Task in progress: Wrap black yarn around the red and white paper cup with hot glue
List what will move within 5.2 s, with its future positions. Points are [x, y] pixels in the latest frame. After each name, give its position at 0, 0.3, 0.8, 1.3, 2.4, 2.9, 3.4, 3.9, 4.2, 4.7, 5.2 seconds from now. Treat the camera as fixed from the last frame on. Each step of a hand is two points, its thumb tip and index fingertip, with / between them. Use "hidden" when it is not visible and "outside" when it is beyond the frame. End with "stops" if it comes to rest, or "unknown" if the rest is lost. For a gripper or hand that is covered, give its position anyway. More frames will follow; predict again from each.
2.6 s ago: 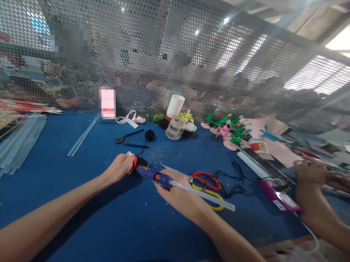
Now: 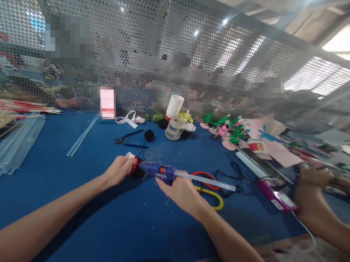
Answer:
red and white paper cup wrapped in black yarn: [137, 167] [136, 166] [137, 165] [138, 166] [138, 168] [138, 166] [139, 166] [140, 169] [139, 172] [141, 174] [142, 173]
blue hot glue gun: [160, 172] [157, 175] [156, 178] [155, 178] [163, 164] [181, 147] [183, 153] stops
right hand: [159, 176]/[161, 182] [159, 179]/[157, 180] [159, 181]/[158, 184] [159, 182]/[159, 185] [159, 170]/[163, 177] [179, 149]/[181, 156] [164, 148]/[162, 157] [142, 146]/[138, 152] [144, 146]/[142, 152] [146, 146]/[145, 153] [143, 150]/[142, 157]

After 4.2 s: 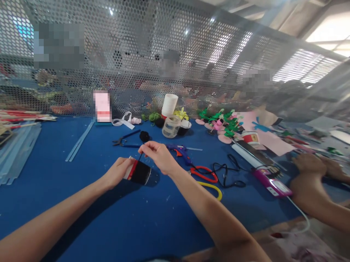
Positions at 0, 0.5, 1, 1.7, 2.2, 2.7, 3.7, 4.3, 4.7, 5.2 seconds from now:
red and white paper cup wrapped in black yarn: [138, 172] [141, 173] [141, 173] [140, 173] [136, 167] [144, 154] [130, 151] [129, 150] [126, 147] [128, 151]
scissors with red and yellow handles: [193, 176] [193, 176] [193, 176] [193, 176] [193, 176] [193, 176] [191, 174] [189, 176] [190, 177] [161, 157]
left hand: [136, 158]/[132, 170] [138, 161]/[132, 174] [137, 163]/[129, 177] [135, 162]/[124, 176] [133, 158]/[125, 170] [131, 148]/[136, 147] [138, 153]/[135, 147] [136, 152]/[134, 147] [133, 150]/[131, 146] [129, 152]/[134, 150]
right hand: [142, 146]/[140, 152] [143, 146]/[143, 153] [141, 151]/[141, 157] [137, 155]/[142, 162] [142, 150]/[138, 163] [150, 160]/[143, 157] [200, 179]/[192, 169] [199, 187]/[189, 168] [190, 184]/[182, 172] [151, 171]/[158, 152]

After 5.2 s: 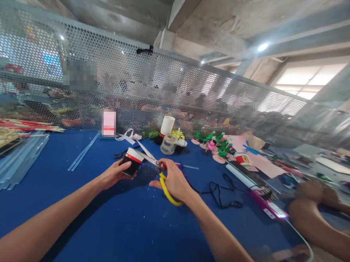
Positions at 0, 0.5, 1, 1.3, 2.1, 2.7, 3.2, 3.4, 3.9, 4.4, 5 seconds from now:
red and white paper cup wrapped in black yarn: [131, 162] [132, 166] [132, 166] [131, 166] [131, 165] [133, 167] [133, 166] [134, 166] [132, 172] [131, 169] [130, 169]
scissors with red and yellow handles: [161, 168] [160, 174] [159, 176] [160, 177] [160, 178] [161, 177] [160, 178] [161, 178] [159, 179] stops
left hand: [132, 162]/[137, 162] [135, 168]/[138, 163] [134, 167]/[138, 167] [134, 167]/[137, 166] [135, 167]/[136, 166] [139, 172]/[139, 167] [137, 172]/[136, 163] [134, 164]/[135, 161] [138, 172]/[140, 172] [140, 171]/[138, 170] [138, 172]/[137, 168]
right hand: [151, 183]/[158, 165] [152, 186]/[158, 173] [151, 187]/[156, 174] [151, 188]/[155, 174] [152, 187]/[156, 180] [151, 191]/[157, 176] [152, 186]/[158, 179] [152, 185]/[158, 180] [149, 195]/[156, 178] [150, 191]/[157, 183] [150, 190]/[157, 182]

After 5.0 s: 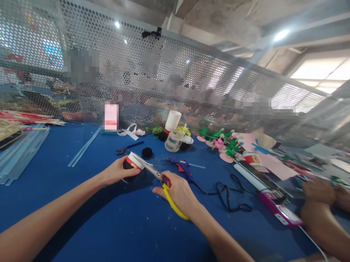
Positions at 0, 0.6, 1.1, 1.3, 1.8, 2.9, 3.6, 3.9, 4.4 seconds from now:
left hand: [141, 170]/[139, 165] [144, 174]/[141, 165] [135, 157]/[140, 160] [134, 159]/[142, 168] [139, 169]/[141, 170] [144, 176]/[142, 168] [135, 166]/[142, 169] [139, 173]/[141, 169] [140, 172]/[140, 166]

